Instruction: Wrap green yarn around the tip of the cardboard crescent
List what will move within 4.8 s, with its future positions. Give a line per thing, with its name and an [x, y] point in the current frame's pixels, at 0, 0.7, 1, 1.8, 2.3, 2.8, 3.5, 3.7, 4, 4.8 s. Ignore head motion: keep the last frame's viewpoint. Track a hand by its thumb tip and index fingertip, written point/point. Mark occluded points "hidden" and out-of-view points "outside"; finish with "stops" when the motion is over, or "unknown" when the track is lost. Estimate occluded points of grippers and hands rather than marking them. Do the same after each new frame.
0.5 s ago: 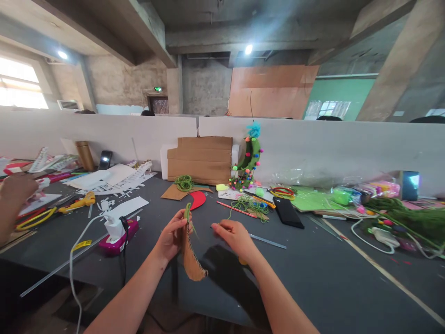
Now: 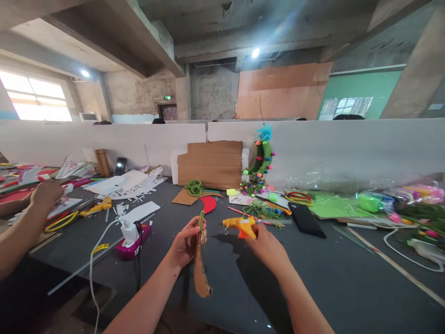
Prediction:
cardboard crescent with green yarn tip: [200, 269] [211, 290] [212, 288] [189, 263] hidden hidden [191, 266] stops
yellow hot glue gun: [243, 225] [239, 218] [237, 220] [243, 242] [237, 240] [236, 243] [237, 242] [236, 243] [236, 242] [255, 227]
left hand: [201, 229]/[204, 222] [221, 246]/[227, 242] [220, 245]/[227, 235] [201, 226]/[211, 226] unknown
right hand: [248, 238]/[252, 235] [223, 234]/[225, 236] [223, 233]/[223, 230] [231, 246]/[227, 245] [227, 247]/[220, 243] [227, 248]/[222, 247] [226, 247]/[222, 244] [226, 248]/[222, 246] [226, 247]/[224, 249] [245, 235]/[244, 234]

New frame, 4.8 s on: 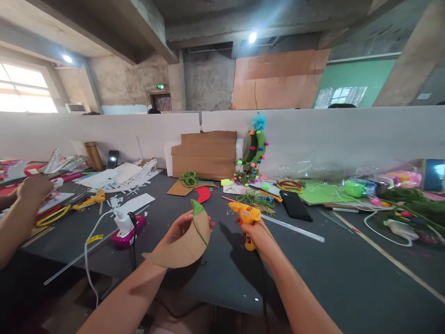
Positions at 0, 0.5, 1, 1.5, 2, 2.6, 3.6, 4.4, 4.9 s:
cardboard crescent with green yarn tip: [186, 250] [190, 256] [199, 265] [198, 266] [203, 267] [196, 259] [215, 215] [203, 239] [204, 240]
left hand: [194, 215]/[205, 215] [199, 219]/[209, 215] [209, 227]/[215, 220] [208, 227]/[215, 219] [210, 229]/[215, 220] [210, 232]/[216, 222] [193, 208]/[197, 207] [209, 221]/[207, 230] [209, 221]/[207, 229]
right hand: [237, 221]/[236, 220] [242, 224]/[246, 225] [214, 234]/[219, 237] [212, 234]/[214, 236] [217, 231]/[219, 233] [216, 230]/[219, 233] [238, 213]/[237, 218] [219, 227]/[222, 229] [223, 227]/[223, 228]

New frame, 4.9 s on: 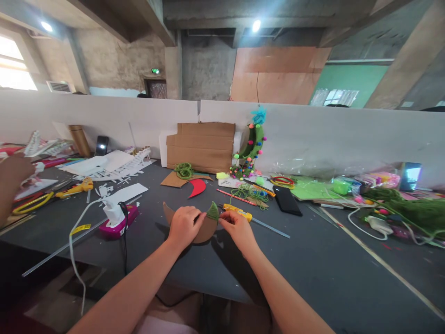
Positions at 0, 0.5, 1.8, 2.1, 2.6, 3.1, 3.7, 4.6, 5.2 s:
cardboard crescent with green yarn tip: [200, 232] [200, 234] [200, 236] [200, 235] [199, 236] [200, 235] [200, 225] [209, 233] [208, 232]
yellow hot glue gun: [239, 213] [239, 213] [239, 213] [239, 213] [239, 213] [239, 213] [239, 213] [240, 203] [234, 206]
left hand: [205, 213]/[203, 221] [204, 216]/[201, 223] [205, 215]/[201, 223] [204, 214]/[202, 221] [210, 220]/[206, 219] [208, 218]/[206, 218] [206, 206]/[202, 210] [213, 213]/[208, 217] [210, 213]/[208, 214]
right hand: [219, 219]/[219, 220] [217, 220]/[216, 221] [218, 225]/[217, 227] [218, 225]/[218, 228] [217, 225]/[217, 228] [217, 222]/[215, 224] [234, 209]/[232, 217] [224, 215]/[226, 211] [222, 212]/[222, 213]

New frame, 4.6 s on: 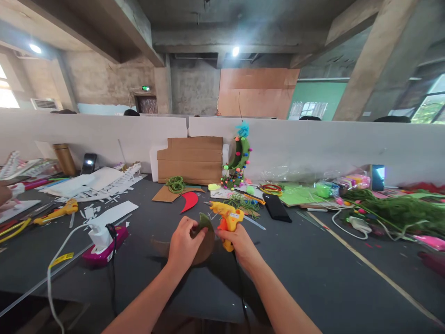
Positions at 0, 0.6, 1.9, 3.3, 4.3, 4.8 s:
cardboard crescent with green yarn tip: [202, 250] [201, 248] [185, 238] stops
yellow hot glue gun: [229, 216] [224, 219] hidden [211, 234] stops
left hand: [204, 228]/[200, 232] [201, 228]/[200, 229] [186, 218]/[185, 220] stops

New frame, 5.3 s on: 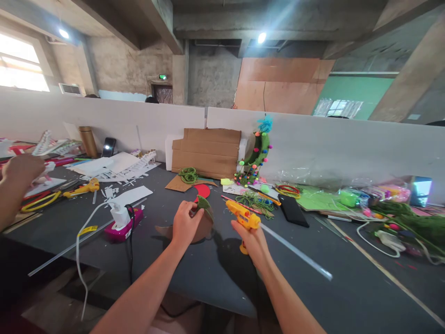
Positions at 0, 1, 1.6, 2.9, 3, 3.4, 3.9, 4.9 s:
cardboard crescent with green yarn tip: [200, 230] [208, 237] [211, 241] [211, 245] [211, 246] [215, 233] [227, 230] [224, 243]
yellow hot glue gun: [245, 217] [262, 223] stops
left hand: [201, 209]/[200, 211] [210, 218]/[209, 220] [214, 223]/[214, 223] [217, 224]/[212, 226] [217, 224]/[213, 226] [226, 240]/[219, 221] [229, 234]/[231, 215] [216, 230]/[223, 220]
right hand: [234, 220]/[235, 214] [224, 226]/[230, 229] [232, 227]/[228, 222] [226, 226]/[228, 230] [227, 227]/[228, 231] [229, 224]/[231, 228] [232, 224]/[231, 227] [224, 227]/[225, 233]

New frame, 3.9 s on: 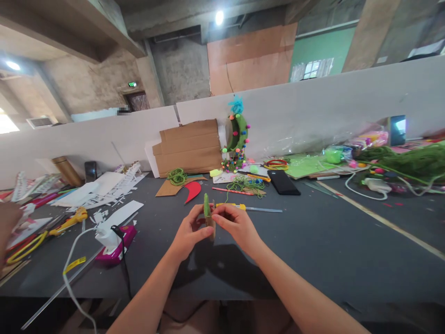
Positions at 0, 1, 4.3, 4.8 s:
cardboard crescent with green yarn tip: [210, 224] [214, 236] [212, 207] [212, 207]
yellow hot glue gun: [235, 207] [235, 207] [205, 224] [204, 225]
left hand: [213, 227]/[213, 206] [203, 225]/[209, 213] [193, 211]/[195, 206] [193, 211]/[195, 207]
right hand: [213, 216]/[214, 219] [211, 221]/[213, 226] [209, 227]/[209, 226] [209, 227]/[209, 227]

